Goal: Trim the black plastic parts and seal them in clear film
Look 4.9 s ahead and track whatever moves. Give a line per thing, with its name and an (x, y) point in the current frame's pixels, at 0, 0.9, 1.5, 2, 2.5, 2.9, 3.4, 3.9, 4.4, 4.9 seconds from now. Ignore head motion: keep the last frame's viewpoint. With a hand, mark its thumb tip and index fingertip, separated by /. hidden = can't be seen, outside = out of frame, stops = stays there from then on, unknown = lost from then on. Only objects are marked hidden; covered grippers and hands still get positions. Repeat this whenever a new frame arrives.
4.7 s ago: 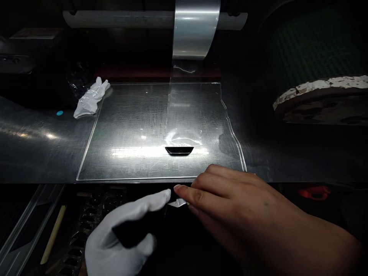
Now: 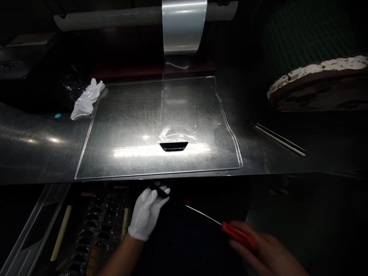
black trapezoid plastic part: (159, 191) hidden hidden (175, 201) (162, 194) (177, 128) (175, 133) stops
slim utility knife: (279, 140) (279, 140) (279, 140) (279, 140) (279, 140) (279, 140) (279, 140) (279, 142) (201, 133) (215, 135)
red air blow gun: (239, 235) (226, 209) outside (323, 184) stops
left hand: (156, 188)/(159, 186) (160, 180)/(160, 178) (247, 154)/(242, 147) (169, 205)/(174, 186) (165, 196)/(165, 176) (180, 168)/(187, 154) (183, 168)/(186, 153) (156, 132)/(159, 119) (161, 136)/(167, 127) (161, 138)/(166, 127)
right hand: (235, 238)/(231, 228) (227, 215)/(229, 216) outside/(359, 211) (238, 202)/(231, 199) (181, 203)/(176, 205) (184, 126)/(189, 129) (182, 129)/(188, 133) (285, 146)/(282, 142) (211, 137)/(200, 133) (226, 136)/(214, 134)

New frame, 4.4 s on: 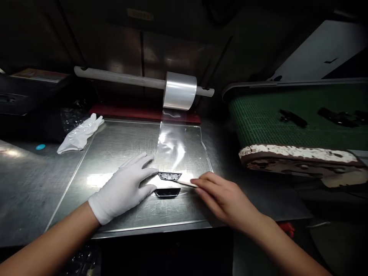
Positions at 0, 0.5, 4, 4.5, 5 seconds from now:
black trapezoid plastic part: (294, 118) (294, 118) hidden (232, 155) outside
slim utility knife: (192, 185) (203, 185) (254, 192) stops
right hand: (201, 191)/(191, 183) (212, 187)/(202, 183) (284, 118)/(284, 112) (306, 175)/(273, 174) outside

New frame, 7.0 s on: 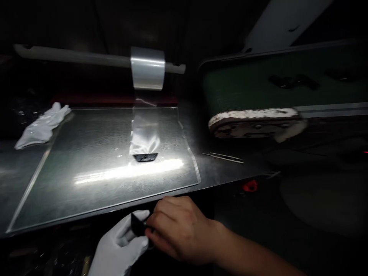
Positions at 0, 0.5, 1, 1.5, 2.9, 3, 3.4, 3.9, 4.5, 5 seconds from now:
black trapezoid plastic part: (139, 226) (135, 228) (130, 231) (124, 234) (119, 255) (121, 255) (118, 249) (118, 244) (122, 251) (123, 253)
slim utility knife: (225, 158) (225, 158) (225, 158) (217, 155) (140, 238) (142, 239) (139, 231) (147, 208) (156, 200) (157, 203)
right hand: (148, 234)/(151, 228) (250, 218)/(248, 215) (291, 206)/(286, 207) (213, 157)/(210, 155) (152, 236)/(130, 237) (153, 239)/(130, 241) (149, 232)/(130, 229) (157, 212)/(133, 206) (149, 213)/(132, 206) (151, 216)/(132, 208)

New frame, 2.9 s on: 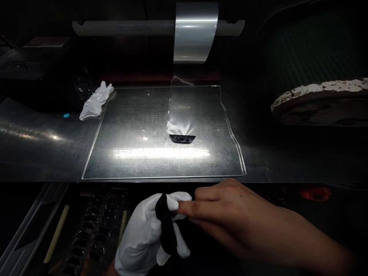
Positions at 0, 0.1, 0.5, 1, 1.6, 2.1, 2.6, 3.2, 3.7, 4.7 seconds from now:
black trapezoid plastic part: (166, 225) (168, 226) (164, 219) (165, 215) (169, 222) (170, 225) (165, 211) (149, 199) (148, 198) (135, 215)
slim utility knife: (183, 215) (184, 216) (183, 209) (195, 189) (202, 183) (203, 186) (201, 183) (184, 204) (182, 203) (185, 207)
left hand: (162, 216)/(183, 198) (161, 213)/(182, 200) (158, 209)/(177, 186) (161, 206)/(182, 197) (173, 214)/(182, 215) (174, 215)/(184, 207) (162, 203)/(174, 196) (150, 194)/(150, 182) (148, 192)/(152, 180) (142, 215)/(136, 199)
right hand: (196, 217)/(173, 212) (198, 221)/(174, 215) (195, 213)/(174, 204) (207, 196)/(181, 184) (195, 195)/(176, 184) (197, 199)/(176, 186) (207, 190)/(187, 173) (190, 207)/(183, 207) (188, 208)/(182, 207) (194, 215)/(172, 200)

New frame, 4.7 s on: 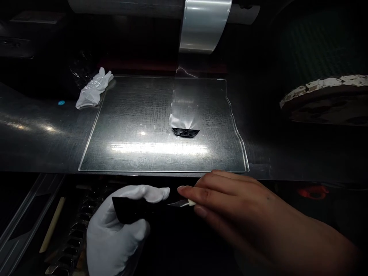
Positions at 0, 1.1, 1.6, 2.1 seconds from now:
black trapezoid plastic part: (138, 210) (139, 211) (166, 209) (134, 198)
slim utility knife: (190, 202) (190, 199) (191, 189) (192, 181)
left hand: (146, 210)/(138, 193) (150, 209)/(139, 194) (133, 188)/(173, 189) (138, 197)/(142, 172)
right hand: (200, 211)/(177, 195) (170, 210)/(165, 204) unknown

